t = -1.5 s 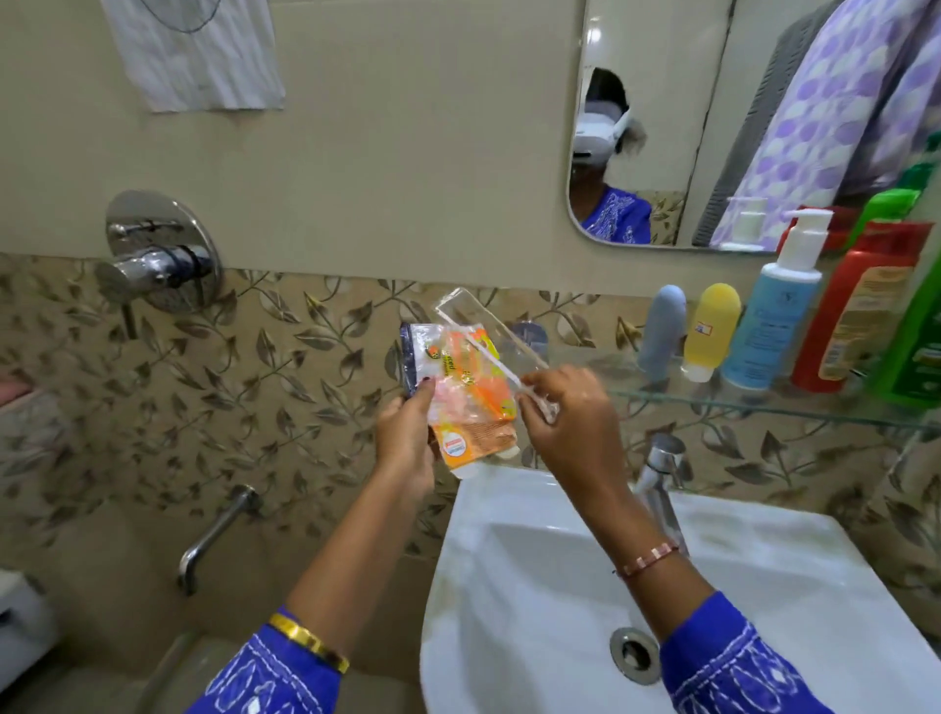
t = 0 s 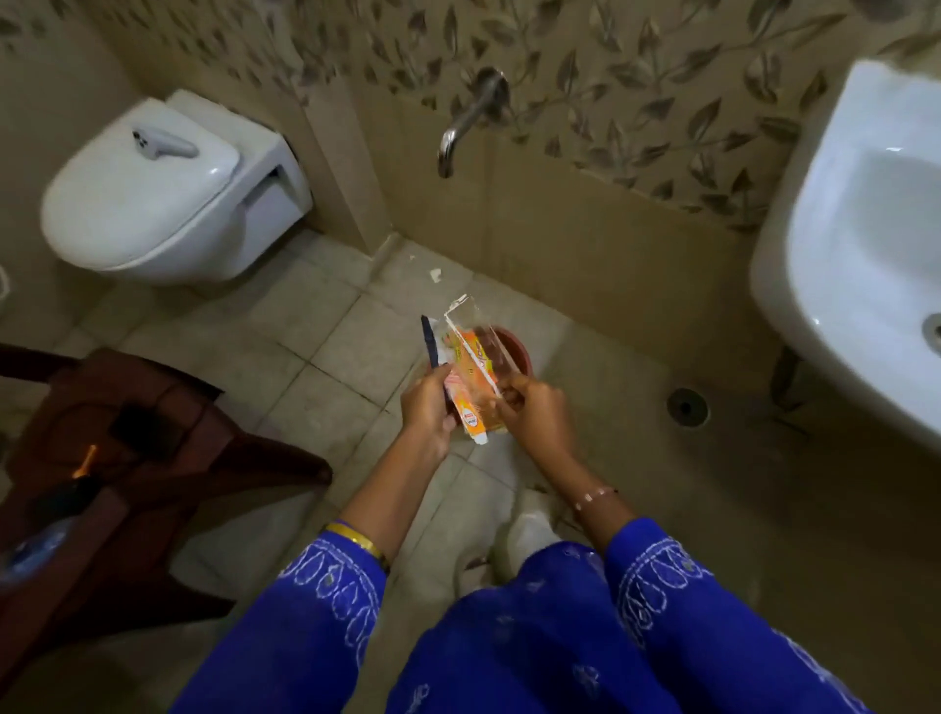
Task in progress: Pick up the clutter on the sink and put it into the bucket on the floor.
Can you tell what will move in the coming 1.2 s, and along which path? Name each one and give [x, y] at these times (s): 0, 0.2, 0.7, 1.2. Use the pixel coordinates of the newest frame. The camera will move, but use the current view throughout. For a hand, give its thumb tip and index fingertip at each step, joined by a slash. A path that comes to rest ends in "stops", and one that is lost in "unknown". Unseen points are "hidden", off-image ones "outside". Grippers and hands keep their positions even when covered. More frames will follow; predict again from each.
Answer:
bunch of orange, white and blue wrappers: [457, 380] [461, 373] [473, 379] [469, 351]
clear plastic tray: [481, 346] [480, 347] [491, 367] [487, 360]
right hand: [495, 398]/[496, 379] [491, 389]/[490, 376] [492, 389]/[493, 395] [503, 371]/[503, 373]

